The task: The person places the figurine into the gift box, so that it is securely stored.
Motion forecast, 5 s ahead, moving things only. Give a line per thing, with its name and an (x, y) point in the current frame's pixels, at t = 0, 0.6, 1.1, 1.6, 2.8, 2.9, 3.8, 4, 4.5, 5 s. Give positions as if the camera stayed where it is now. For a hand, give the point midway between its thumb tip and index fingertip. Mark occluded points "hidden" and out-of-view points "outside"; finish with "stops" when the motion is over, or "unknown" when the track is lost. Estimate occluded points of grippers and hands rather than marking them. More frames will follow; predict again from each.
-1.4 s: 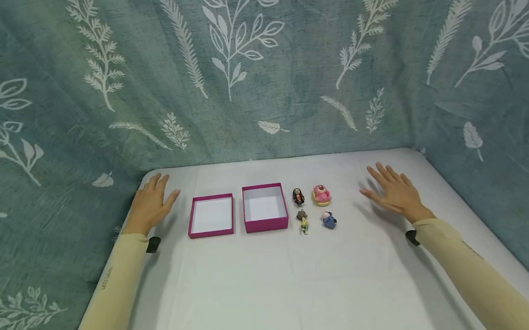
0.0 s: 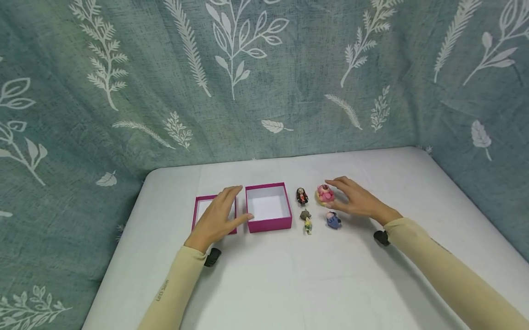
left hand: (254, 200) (261, 207) stops

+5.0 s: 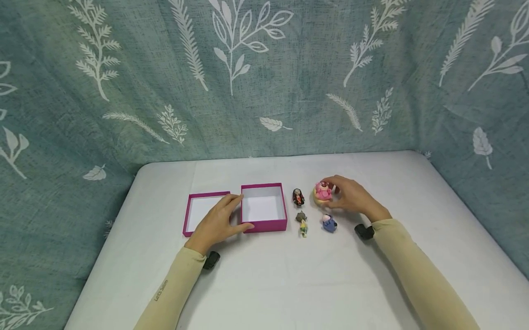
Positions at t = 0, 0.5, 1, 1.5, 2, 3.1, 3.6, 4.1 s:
pink bear figurine: (323, 192) (322, 189) (321, 188) (317, 186) (310, 186) (294, 189) (288, 188) (279, 190)
right hand: (326, 193) (325, 189) (325, 189) (320, 188) (314, 188) (297, 190) (292, 189) (283, 191)

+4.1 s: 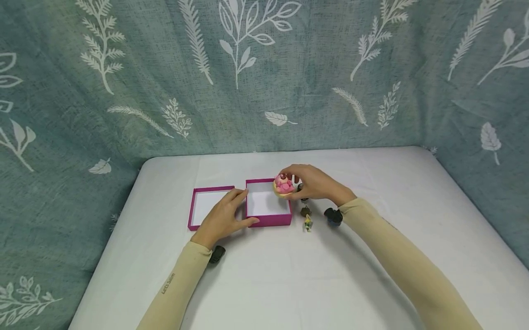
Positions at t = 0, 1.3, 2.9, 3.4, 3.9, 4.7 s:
pink bear figurine: (283, 185) (277, 191) (276, 196) stops
right hand: (287, 185) (281, 191) (280, 195) stops

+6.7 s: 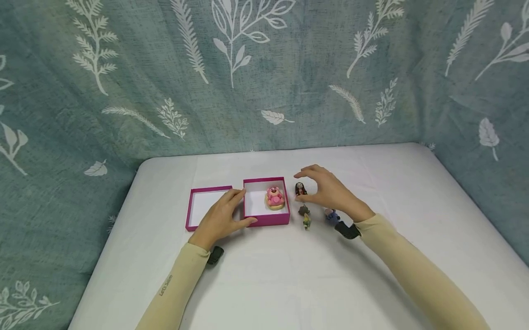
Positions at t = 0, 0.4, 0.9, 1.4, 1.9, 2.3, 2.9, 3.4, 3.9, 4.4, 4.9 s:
blue donkey figurine: (331, 216) (331, 216) (331, 216) (331, 216) (331, 216) (331, 216) (331, 217) (334, 212) (332, 207) (328, 204) (317, 201)
right hand: (300, 188) (321, 197) (323, 208) (326, 215) (331, 213) (333, 215) (331, 216) (332, 211) (332, 207) (328, 204) (319, 202)

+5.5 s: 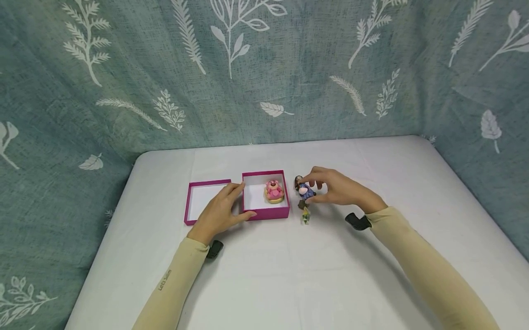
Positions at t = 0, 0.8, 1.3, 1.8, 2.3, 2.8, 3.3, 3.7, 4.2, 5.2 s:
blue donkey figurine: (306, 192) (289, 187) (284, 189) (278, 188) (270, 193) (270, 198) (267, 201) (267, 201) (268, 201) (272, 203)
right hand: (307, 192) (291, 188) (285, 189) (281, 189) (273, 195) (273, 199) (272, 201) (274, 202) (273, 201) (278, 202)

